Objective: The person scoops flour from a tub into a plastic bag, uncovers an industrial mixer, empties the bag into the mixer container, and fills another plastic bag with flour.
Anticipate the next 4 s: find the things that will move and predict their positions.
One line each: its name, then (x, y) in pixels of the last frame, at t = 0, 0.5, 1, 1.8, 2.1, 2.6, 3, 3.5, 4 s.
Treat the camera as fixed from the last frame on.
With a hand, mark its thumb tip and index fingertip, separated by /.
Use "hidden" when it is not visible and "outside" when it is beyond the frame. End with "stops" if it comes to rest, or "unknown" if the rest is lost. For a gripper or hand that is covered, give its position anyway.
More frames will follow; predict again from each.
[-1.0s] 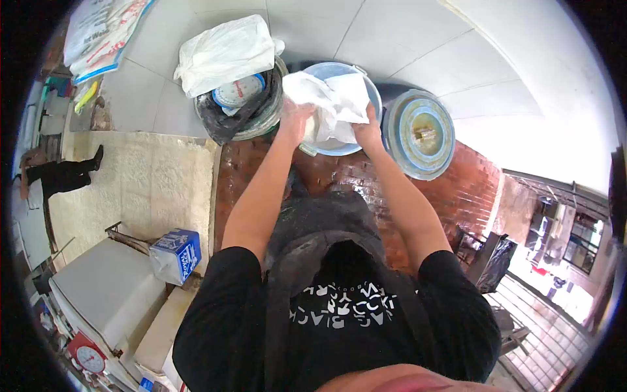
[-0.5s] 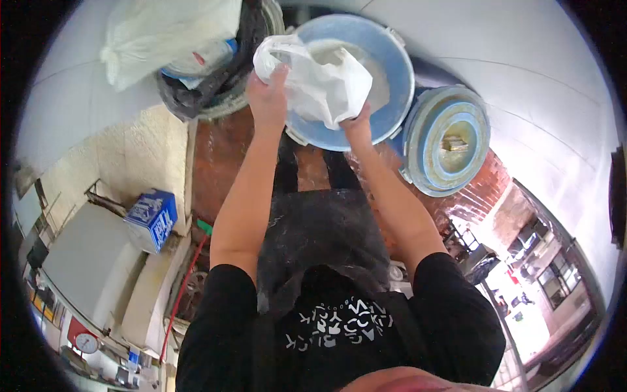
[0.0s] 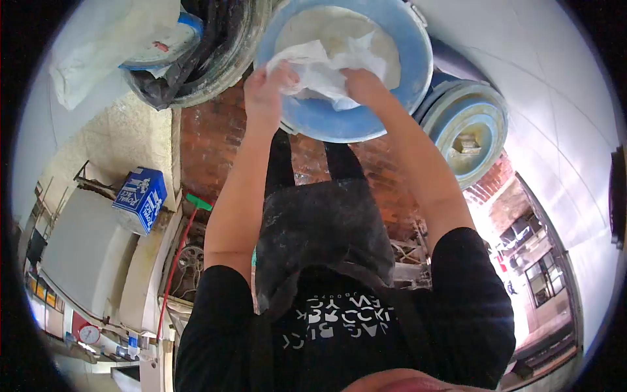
white plastic bag: (323, 71) (329, 107) (330, 106) (329, 88) (329, 85) (315, 61) (309, 74) (318, 87) (324, 66)
cream plastic flour scoop: (341, 39) (346, 33) (376, 44) (334, 38) (356, 48) (355, 90) (358, 82) (364, 48) (333, 32)
left hand: (288, 68)/(290, 66) (345, 163)/(350, 150) (345, 159)/(337, 164) (293, 83)/(307, 85) (288, 43)/(300, 46) (316, 80)/(323, 79) (292, 90)/(300, 88) (338, 159)/(329, 156) (294, 77)/(296, 80)
right hand: (351, 87)/(344, 77) (330, 49)/(333, 49) (351, 44)/(357, 37) (344, 60)/(353, 50) (378, 80)/(381, 65) (334, 103)/(337, 94) (350, 93)/(355, 80) (347, 43)/(346, 39) (345, 51)/(352, 42)

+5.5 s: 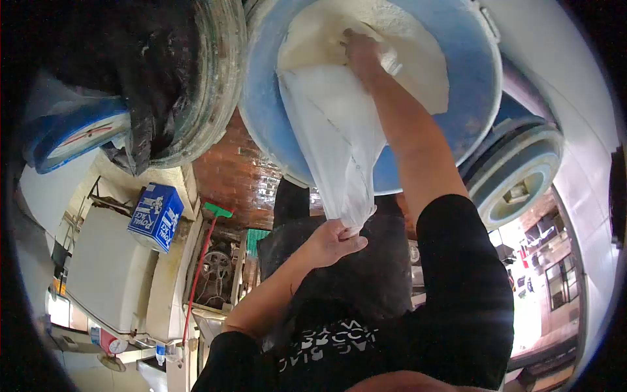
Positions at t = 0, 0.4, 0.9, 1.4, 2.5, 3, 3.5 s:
white plastic bag: (333, 132) (330, 116) (314, 105) (336, 136) (380, 355) hidden hidden
cream plastic flour scoop: (377, 54) (362, 35) (388, 127) (413, 52) (387, 51) stops
left hand: (363, 240)/(363, 224) (319, 194)/(320, 194) (288, 109)/(292, 121) (306, 189)/(304, 207) outside/(259, 381) unknown
right hand: (351, 46)/(351, 37) (386, 69)/(393, 54) (371, 159)/(379, 134) (414, 62)/(402, 25) (498, 323)/(478, 293) unknown

